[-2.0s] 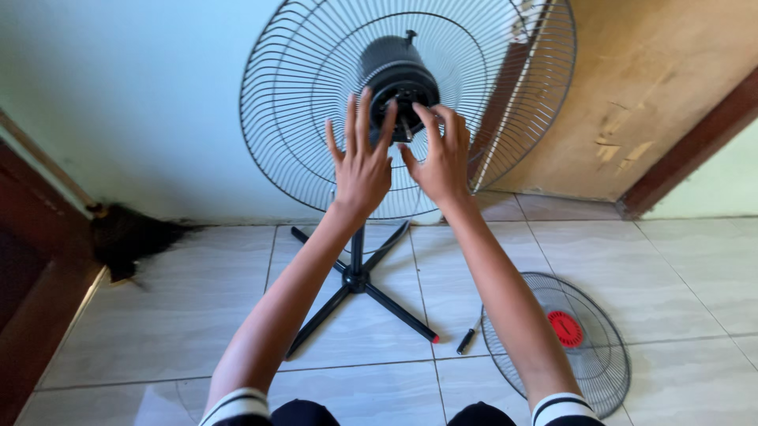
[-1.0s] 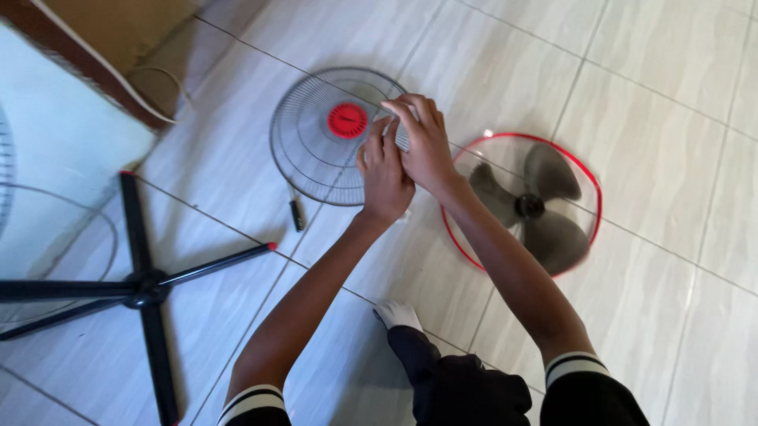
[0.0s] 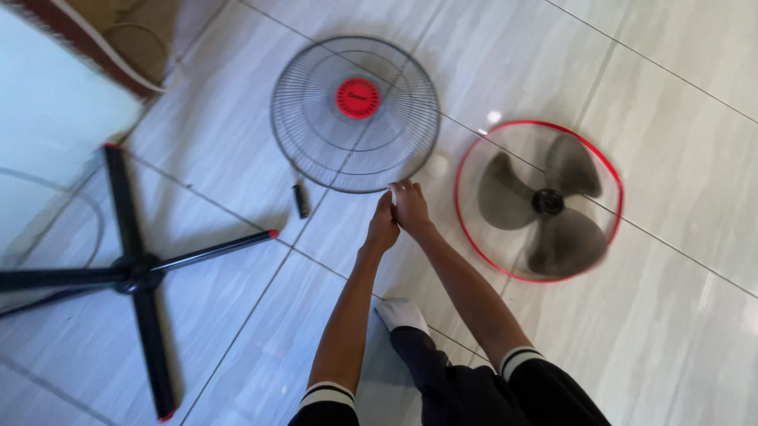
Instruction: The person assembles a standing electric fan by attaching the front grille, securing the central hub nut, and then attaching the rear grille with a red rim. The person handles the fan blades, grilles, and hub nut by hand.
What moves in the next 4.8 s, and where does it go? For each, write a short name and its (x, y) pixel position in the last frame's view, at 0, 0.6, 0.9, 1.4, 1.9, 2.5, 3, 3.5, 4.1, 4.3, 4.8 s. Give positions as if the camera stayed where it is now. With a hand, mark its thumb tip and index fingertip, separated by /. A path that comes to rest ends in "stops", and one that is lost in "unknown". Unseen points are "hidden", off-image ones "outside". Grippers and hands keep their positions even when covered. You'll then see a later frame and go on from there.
white plastic hub nut: (393, 195) outside hidden hidden hidden hidden hidden hidden hidden hidden hidden
left hand: (392, 215)/(388, 190) (1, 207)/outside unknown
right hand: (394, 198)/(390, 182) outside unknown

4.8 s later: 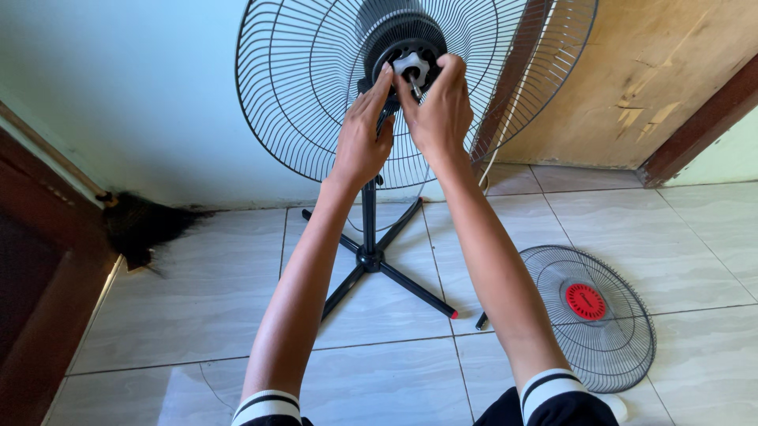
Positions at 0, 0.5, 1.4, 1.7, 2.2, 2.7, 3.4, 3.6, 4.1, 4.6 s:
right hand: (397, 73)/(437, 60) (396, 76)/(423, 64) (396, 80)/(426, 73) (392, 96)/(416, 49) (394, 81)/(421, 68) (405, 86)/(402, 64) (411, 98)/(406, 69) (401, 88)/(425, 67) (409, 90)/(399, 64) (394, 79)/(430, 80)

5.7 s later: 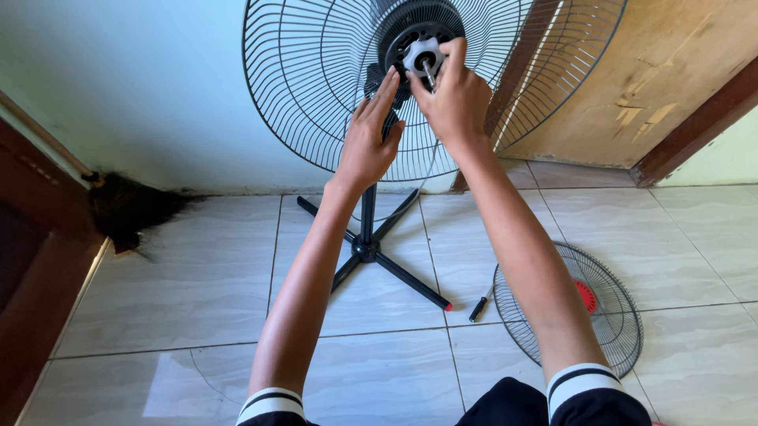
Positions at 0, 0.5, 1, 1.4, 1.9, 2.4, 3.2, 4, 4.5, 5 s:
white plastic hub nut: (424, 59) (425, 59) (451, 53) (451, 53) (451, 53) (451, 53) (451, 53) (426, 57) stops
black wire rear grille with fan head: (422, 47) (421, 49) (436, 50) (435, 45) (415, 44) (417, 38) (406, 42) (413, 44) stops
left hand: (400, 123)/(396, 70) (396, 125)/(394, 71) (266, 98)/(229, 79) (273, 94)/(265, 74) (258, 90)/(249, 72) (256, 82)/(248, 64) (288, 85)/(284, 80) stops
right hand: (410, 72)/(442, 52) (413, 74)/(433, 44) (566, 72)/(635, 62) (582, 84)/(582, 69) (568, 66)/(568, 51) (571, 65)/(573, 50) (564, 83)/(610, 61) (400, 52)/(430, 59) (403, 73)/(425, 35) (398, 56)/(425, 36)

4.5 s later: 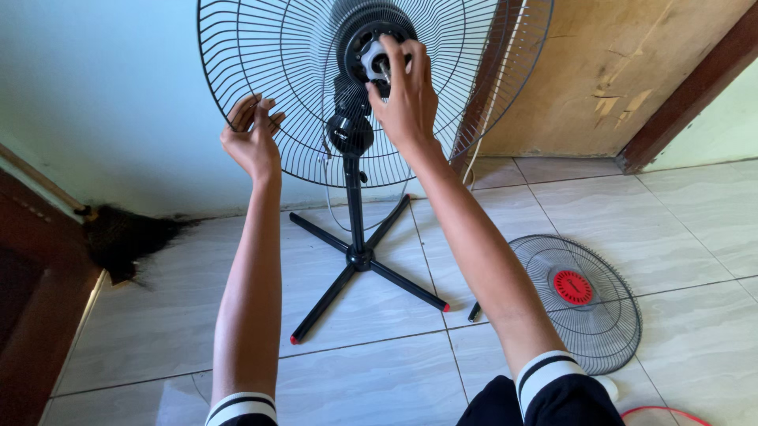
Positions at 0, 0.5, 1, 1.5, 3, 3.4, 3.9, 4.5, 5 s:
right hand: (370, 80)/(387, 43) (364, 65)/(387, 44) (373, 85)/(375, 49) (368, 54)/(396, 58) (387, 66)/(371, 45) (379, 78)/(380, 41) (392, 57)/(369, 47) (376, 75)/(389, 46) (374, 79)/(386, 42)

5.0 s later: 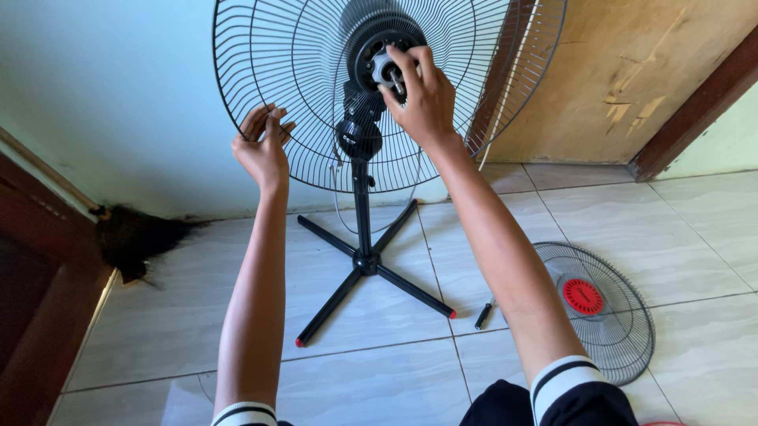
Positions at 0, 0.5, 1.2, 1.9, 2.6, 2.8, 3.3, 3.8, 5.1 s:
white plastic hub nut: (390, 69) (386, 71) (390, 72) (394, 62) (386, 58) (387, 62) (403, 64) (382, 83) (382, 83)
black wire rear grille with fan head: (387, 58) (388, 59) (392, 61) (398, 50) (389, 43) (391, 46) (404, 51) (389, 50) hidden
left hand: (274, 111)/(272, 105) (275, 112)/(275, 108) (276, 108)/(275, 104) (264, 98)/(259, 91) (259, 95)/(266, 82) (262, 99)/(267, 85) (270, 113)/(290, 112) (361, 183)/(375, 177) outside
right hand: (381, 89)/(393, 53) (394, 81)/(378, 63) (387, 85)/(394, 68) (398, 83)/(390, 53) (400, 65)/(380, 43) (404, 68)/(385, 47) (413, 97)/(406, 54) (475, 178)/(472, 150) outside

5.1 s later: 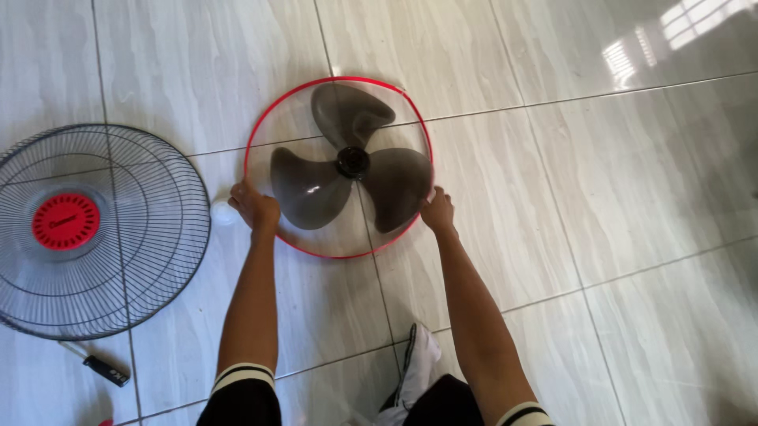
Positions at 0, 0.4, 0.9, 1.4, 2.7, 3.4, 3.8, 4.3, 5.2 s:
red plastic rim ring: (339, 168) (345, 164) (325, 126) hidden hidden hidden hidden hidden hidden
left hand: (265, 198)/(249, 176) (256, 191)/(247, 172) (214, 177)/(201, 158) outside unknown
right hand: (423, 199)/(437, 182) (428, 201)/(438, 191) (442, 178)/(450, 162) (228, 162)/(223, 137) unknown

